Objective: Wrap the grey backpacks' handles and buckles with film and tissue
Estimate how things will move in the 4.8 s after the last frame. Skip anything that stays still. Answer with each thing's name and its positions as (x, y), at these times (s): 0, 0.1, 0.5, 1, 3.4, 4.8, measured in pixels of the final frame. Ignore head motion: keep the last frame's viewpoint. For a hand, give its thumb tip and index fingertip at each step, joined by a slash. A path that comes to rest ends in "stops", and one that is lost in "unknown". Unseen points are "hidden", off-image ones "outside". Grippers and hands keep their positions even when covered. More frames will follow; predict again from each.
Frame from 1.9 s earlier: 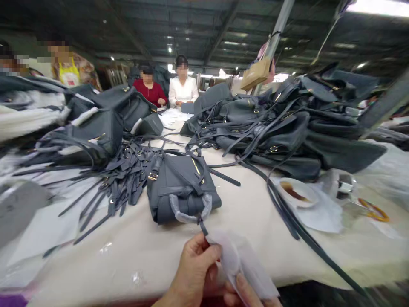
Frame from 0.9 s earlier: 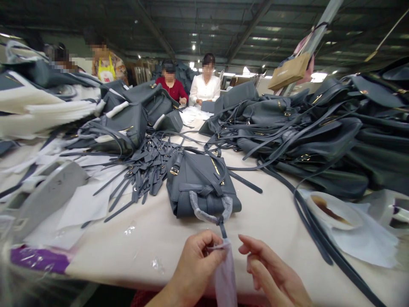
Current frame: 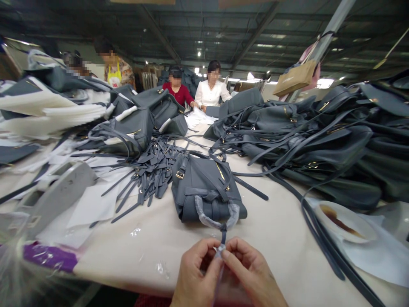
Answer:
white tissue sheet: (220, 258) (220, 258) (221, 258) (217, 259) (224, 266) (216, 277)
left hand: (223, 258)/(225, 252) (222, 259)/(226, 248) (220, 262)/(220, 250) (216, 256)/(223, 238) (227, 251)/(216, 250) (223, 255)/(224, 255)
right hand: (221, 249)/(225, 260) (220, 250)/(221, 255) (224, 236)/(225, 254) (223, 240)/(223, 239) (374, 258)/(380, 280) (222, 247)/(226, 257)

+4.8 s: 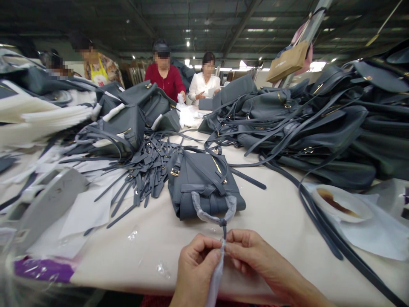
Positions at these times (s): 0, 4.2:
right hand: (221, 244)/(226, 252) (240, 143)/(242, 139)

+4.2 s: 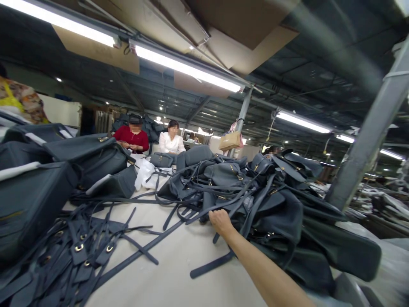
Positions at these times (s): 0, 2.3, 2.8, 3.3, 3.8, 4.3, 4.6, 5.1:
grey backpack with gold flap buckle: (219, 201) hidden hidden hidden outside outside outside outside

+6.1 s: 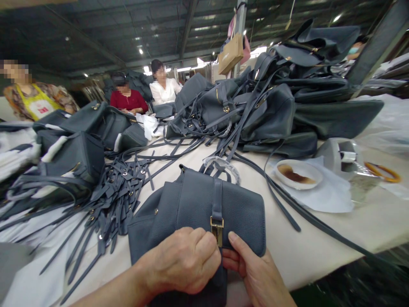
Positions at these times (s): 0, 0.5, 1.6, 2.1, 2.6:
left hand: (217, 257)/(210, 261) (222, 236)/(218, 245) (219, 239)/(223, 242) unknown
right hand: (226, 231)/(227, 230) (226, 231)/(223, 231) (222, 244)/(222, 242) (226, 232)/(220, 229) (223, 240)/(219, 246)

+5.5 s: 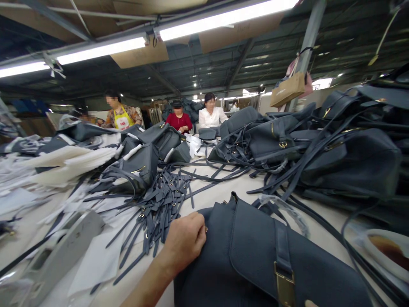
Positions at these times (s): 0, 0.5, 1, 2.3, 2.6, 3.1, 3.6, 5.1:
grey backpack with gold flap buckle: (259, 260) (249, 262) (239, 264) (222, 235) (230, 231) (219, 228) (211, 226) (221, 221)

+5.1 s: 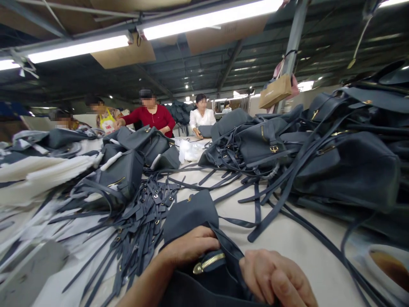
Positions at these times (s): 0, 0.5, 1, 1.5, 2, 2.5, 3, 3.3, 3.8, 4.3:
grey backpack with gold flap buckle: (204, 256) (203, 250) (209, 239) (206, 238) (206, 241) (206, 241) (205, 242) (206, 242) (208, 245) (209, 244)
left hand: (220, 247)/(233, 257) (229, 247)/(243, 250) (230, 233)/(223, 246) (229, 238)/(227, 254) (230, 238)/(230, 254) (227, 235)/(229, 253) (222, 232)/(226, 250) (226, 236)/(229, 257) (225, 236)/(229, 251) (222, 232)/(226, 245)

